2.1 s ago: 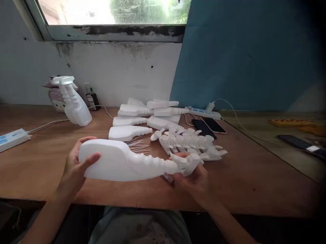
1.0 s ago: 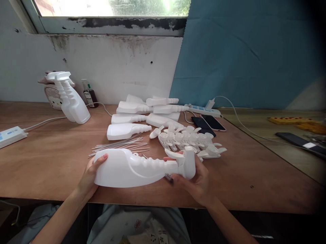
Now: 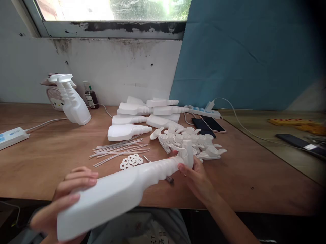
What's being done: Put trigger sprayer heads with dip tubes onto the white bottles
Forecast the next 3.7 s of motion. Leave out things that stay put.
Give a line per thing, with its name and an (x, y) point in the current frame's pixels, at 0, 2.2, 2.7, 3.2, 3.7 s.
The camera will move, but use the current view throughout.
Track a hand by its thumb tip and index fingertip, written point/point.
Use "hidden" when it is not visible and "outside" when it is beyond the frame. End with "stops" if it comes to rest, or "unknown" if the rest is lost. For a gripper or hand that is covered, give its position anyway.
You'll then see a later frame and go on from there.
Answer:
white plastic bottle: (115, 195) (133, 156) (132, 153) (126, 154) (111, 164)
white trigger sprayer head: (185, 156) (210, 163) (206, 164) (207, 171) (192, 178)
right hand: (177, 162)/(174, 153) (186, 170)/(192, 161) (189, 173)/(194, 156) (185, 174)/(184, 161) (172, 180)/(173, 165)

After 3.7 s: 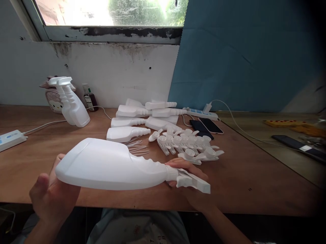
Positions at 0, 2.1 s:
white plastic bottle: (110, 166) (142, 177)
white trigger sprayer head: (190, 180) (215, 175)
left hand: (51, 166)/(68, 168) (118, 196)/(118, 174)
right hand: (170, 182)/(171, 167) (186, 189)/(182, 157)

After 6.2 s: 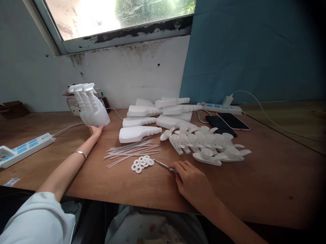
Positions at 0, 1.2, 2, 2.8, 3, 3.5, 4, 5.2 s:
white trigger sprayer head: (206, 157) (205, 154) (161, 188) (157, 187) (157, 186) (156, 185) (156, 183) (160, 184)
small white ring gasket: hidden (133, 167) (156, 187) (156, 185) (155, 184) (154, 183) (154, 182) hidden
small screwdriver: (169, 168) (184, 169) stops
left hand: (106, 125)/(92, 125) (137, 170)/(138, 171) (151, 184)/(155, 184) (153, 192)/(157, 191) (153, 191)/(158, 190) (154, 190)/(156, 188) (153, 190)/(156, 188) (155, 190)/(159, 185)
right hand: (181, 172)/(172, 170) (203, 158)/(204, 160) (160, 195)/(155, 181) (162, 192)/(152, 187) (162, 191)/(152, 188) (161, 190)/(152, 185) (159, 190)/(155, 189) (159, 189)/(156, 178)

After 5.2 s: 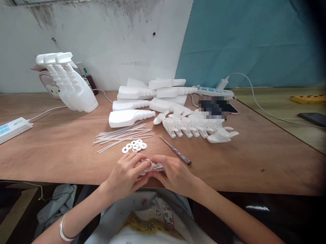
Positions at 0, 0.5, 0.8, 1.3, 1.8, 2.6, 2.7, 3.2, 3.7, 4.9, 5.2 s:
white trigger sprayer head: (153, 167) (146, 166) (145, 166) (145, 166) (145, 167) (145, 167) (145, 167) (145, 167) (148, 169) (149, 167) (168, 147)
thin translucent dip tube: hidden hidden hidden hidden (111, 115) (111, 123) (111, 121) (119, 114) (115, 133) (112, 130) (102, 133)
left hand: (147, 172)/(151, 168) (108, 143)/(110, 143) (109, 142)/(115, 139) (107, 139)/(108, 140) (139, 157)/(138, 155) (138, 158)/(139, 155) (139, 158)/(140, 155) (140, 159)/(142, 153) (146, 163)/(146, 159) (146, 153)/(141, 153) (147, 150)/(145, 138)
right hand: (152, 172)/(149, 161) (150, 173)/(149, 162) (150, 173)/(148, 162) (150, 173)/(147, 162) (150, 173)/(143, 159) (150, 173)/(143, 160) (150, 172)/(143, 159) (150, 173)/(143, 159) (149, 173)/(144, 160) (151, 173)/(153, 146) (172, 148)/(170, 141)

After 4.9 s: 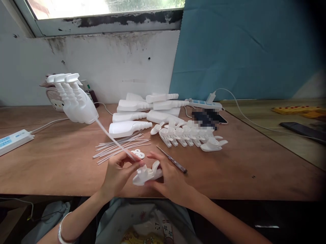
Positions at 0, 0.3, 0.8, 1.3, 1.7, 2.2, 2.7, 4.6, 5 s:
white plastic bottle: (127, 128) (127, 128) (128, 127) (120, 128) (121, 130) (121, 130) (138, 153) (132, 147) (132, 146)
white trigger sprayer head: (147, 175) (163, 155) (222, 137) (234, 137) (237, 138) (236, 138) (197, 144) (197, 145) (197, 147)
thin translucent dip tube: (113, 140) (104, 143) (174, 132) (176, 129) (180, 131) (180, 131) hidden hidden hidden
left hand: (143, 161)/(139, 162) (145, 158)/(143, 147) (114, 136)/(120, 126) (103, 139)/(108, 125) (106, 141)/(110, 127) (106, 140)/(108, 127) (113, 162)/(114, 147) (108, 161)/(95, 152) (99, 155)/(91, 152)
right hand: (149, 181)/(150, 154) (166, 156)/(165, 149) (227, 133)/(223, 131) (237, 135)/(238, 133) (241, 136)/(239, 132) (240, 136)/(238, 134) (185, 151)/(194, 140) (187, 152)/(185, 142) (182, 156)/(183, 146)

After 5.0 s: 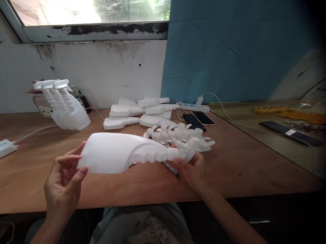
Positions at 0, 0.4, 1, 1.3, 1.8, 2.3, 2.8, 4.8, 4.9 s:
white plastic bottle: (121, 152) (114, 153) (106, 161) (111, 170) (109, 171) (112, 164) (113, 164) (145, 177) (135, 174)
white trigger sprayer head: (185, 150) (180, 158) (177, 162) (177, 156) (174, 155) (180, 155) (174, 155) hidden (193, 175)
left hand: (88, 164)/(79, 161) (80, 159)/(77, 147) (55, 158)/(63, 160) (82, 177)/(85, 153) (83, 184)/(87, 190) (89, 169)/(82, 157) (93, 165)/(88, 158) (129, 193)/(132, 170) (124, 185)/(125, 166)
right hand: (172, 159)/(173, 149) (164, 169)/(167, 155) (163, 172)/(164, 159) (166, 164)/(165, 157) (166, 154)/(164, 160) (169, 162)/(166, 156) (168, 156)/(163, 157) unknown

